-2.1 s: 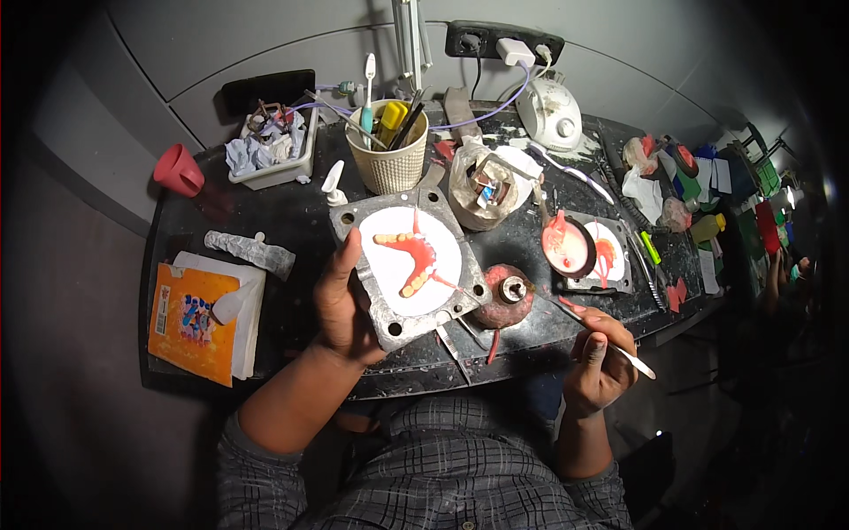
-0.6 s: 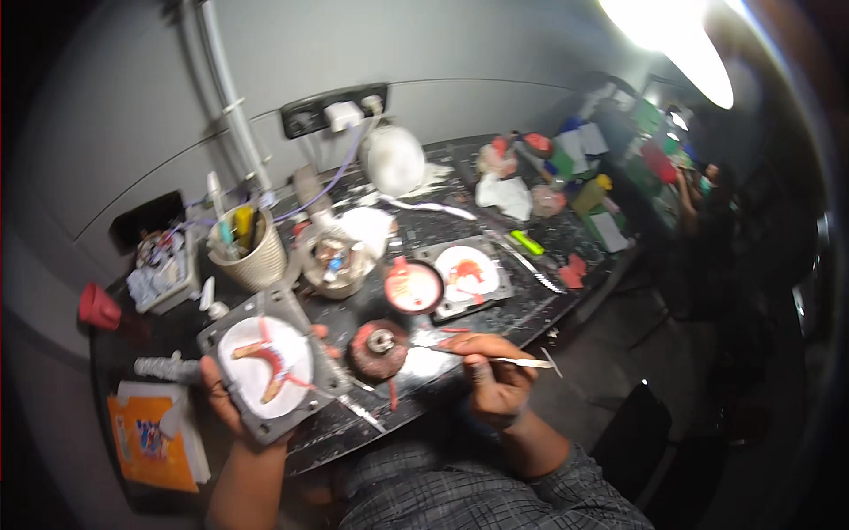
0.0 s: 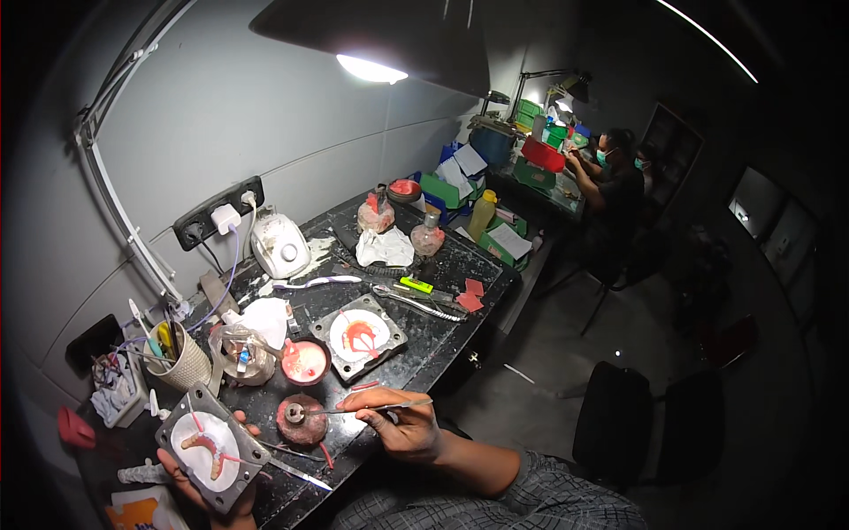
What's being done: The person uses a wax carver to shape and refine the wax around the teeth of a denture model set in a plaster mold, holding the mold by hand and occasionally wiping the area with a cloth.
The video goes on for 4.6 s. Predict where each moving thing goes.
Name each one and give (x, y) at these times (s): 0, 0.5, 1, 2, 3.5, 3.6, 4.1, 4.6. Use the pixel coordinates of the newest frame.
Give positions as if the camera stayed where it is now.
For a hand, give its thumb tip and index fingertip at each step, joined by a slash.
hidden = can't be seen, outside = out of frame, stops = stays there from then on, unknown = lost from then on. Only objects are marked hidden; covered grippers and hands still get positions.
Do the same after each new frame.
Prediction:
metal flask with plaster mold and wax denture: (212, 449) (203, 438) (194, 415) (193, 407) (239, 460) (238, 461) (247, 470) (248, 473)
long metal wax spatula: (365, 409) (369, 395) (417, 361) (404, 354) (390, 350) (391, 351) (369, 391) (369, 395)
left hand: (158, 448)/(203, 406) (153, 438)/(195, 397) (160, 411)/(167, 383) (153, 397)/(183, 364) (168, 434)/(229, 393) (167, 435)/(235, 397) (169, 436)/(249, 404) (170, 437)/(251, 403)
right hand: (354, 414)/(348, 406) (371, 400)/(367, 391) (403, 363)/(397, 355) (392, 368)/(385, 358) (394, 351)/(396, 341) (393, 353)/(397, 341) (358, 400)/(363, 388) (369, 400)/(385, 385)

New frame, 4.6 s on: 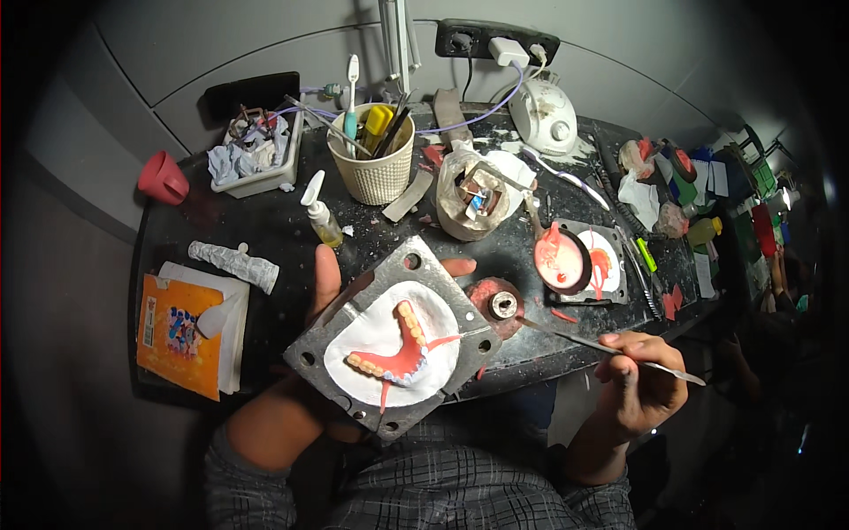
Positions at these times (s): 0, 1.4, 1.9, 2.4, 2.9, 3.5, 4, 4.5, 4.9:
metal flask with plaster mold and wax denture: (393, 341) (394, 348) (395, 344) (405, 340) (373, 306) (390, 325) (394, 336) (408, 372) (411, 378)
long metal wax spatula: (610, 350) (561, 387) (579, 370) (547, 364) (528, 330) (538, 326) stops
metal wax carver: (451, 379) (451, 379) (451, 379) (451, 379) (451, 379) (531, 373) (598, 362) (545, 420) (537, 420)
left hand: (306, 241)/(456, 262) (318, 242)/(468, 275) (310, 242)/(468, 267) (324, 242)/(460, 258) (296, 221)/(427, 230) (307, 234)/(445, 250) (315, 239)/(465, 267) (337, 252)/(467, 297) (338, 256)/(450, 263)
right hand: (611, 357)/(626, 350) (543, 406)/(579, 382) (576, 384)/(599, 364) (544, 373)/(531, 350) (554, 342)/(550, 326) (482, 394)/(475, 370) (566, 395)/(569, 386) (499, 414)/(507, 393) (487, 426)/(495, 398)

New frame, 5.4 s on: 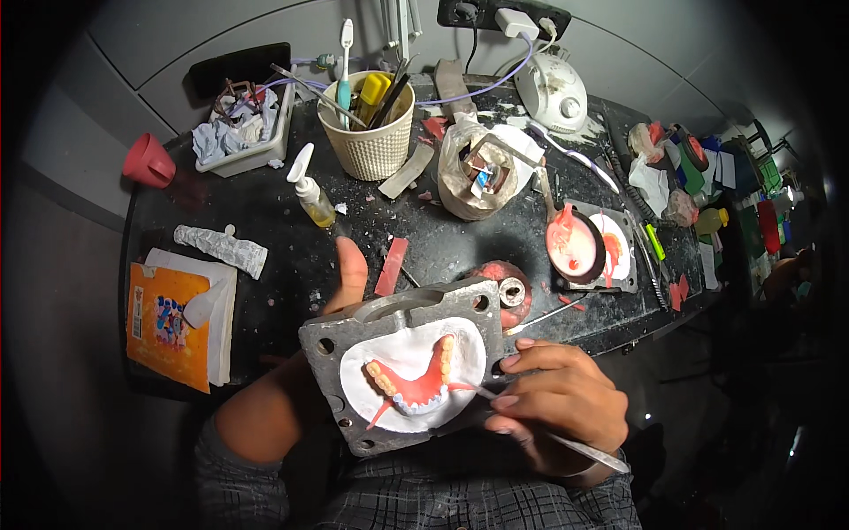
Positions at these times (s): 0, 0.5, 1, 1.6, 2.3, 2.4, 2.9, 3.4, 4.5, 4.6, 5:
metal wax carver: (548, 432) (547, 424) (544, 431) (544, 433) (548, 438) (548, 438) (542, 436) (550, 425) (560, 416) (561, 416) (575, 412)
left hand: (335, 234)/(479, 285) (333, 234)/(479, 283) (327, 239)/(470, 277) (343, 235)/(474, 238) unknown
right hand: (480, 420)/(503, 399) (496, 426)/(508, 402) (482, 422)/(491, 401) (486, 423)/(493, 404) (493, 424)/(501, 405) (494, 424)/(502, 405) (498, 430)/(506, 415) (503, 425)/(515, 410) (500, 420)/(509, 402) (503, 420)/(511, 402) (523, 426)/(531, 402)

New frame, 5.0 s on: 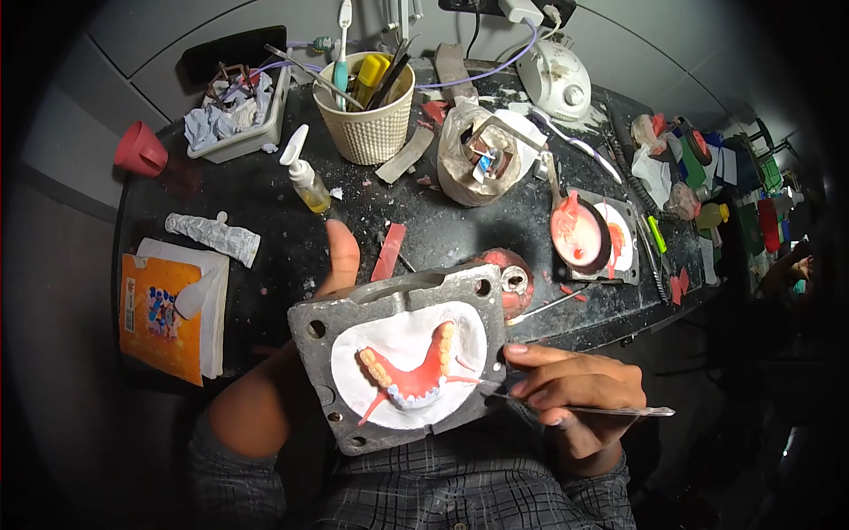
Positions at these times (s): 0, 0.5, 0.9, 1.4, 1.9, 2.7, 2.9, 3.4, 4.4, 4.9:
metal flask with plaster mold and wax denture: (402, 362) (400, 361) (395, 345) (397, 334) (401, 331) (420, 352) (421, 349) (421, 370) (395, 295) (403, 276)
metal wax carver: (581, 408) (635, 414) (613, 396) (530, 447) (518, 425) (551, 375) (602, 408) (659, 400) (602, 408) (543, 400)
left hand: (319, 233)/(416, 225) (315, 214)/(457, 225) (307, 213)/(458, 236) (315, 210)/(463, 230) (306, 206)/(468, 249) (331, 223)/(441, 235) (330, 229)/(416, 226) (334, 233)/(464, 262) (297, 197)/(445, 203) (309, 297)/(396, 179)
right hand: (527, 422)/(535, 397) (613, 463)/(596, 412) (544, 413)/(549, 409) (480, 420)/(509, 410) (488, 398)/(507, 396) (497, 389)/(507, 392) (537, 397)/(536, 391) (642, 409)/(590, 393) (559, 408)/(545, 375) (493, 359)/(500, 342)

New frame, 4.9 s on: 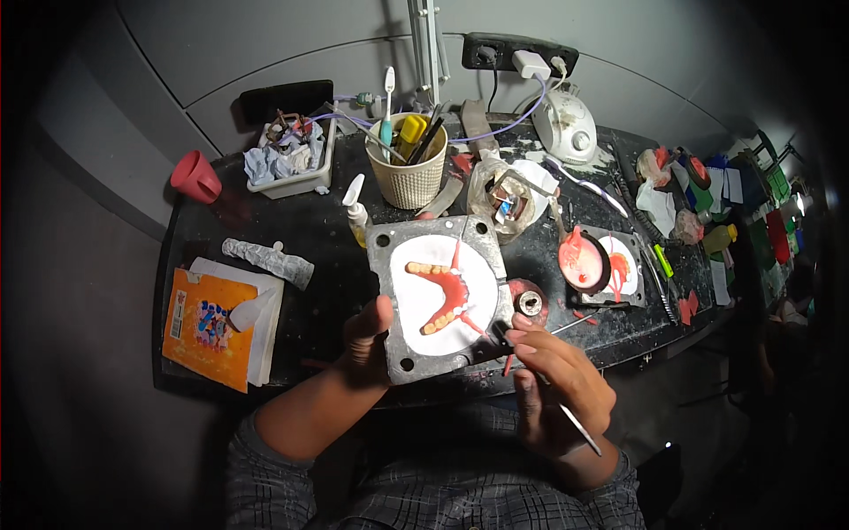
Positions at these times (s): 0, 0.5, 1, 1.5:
metal wax carver: (553, 395) (519, 400) (521, 401) (538, 390)
left hand: (371, 304)/(432, 221) (383, 312)/(419, 227) (380, 303)/(413, 225) (387, 304)/(425, 229)
right hand: (511, 364)/(516, 345) (480, 361)/(484, 342) (482, 364)/(490, 348) (485, 373)/(494, 353)

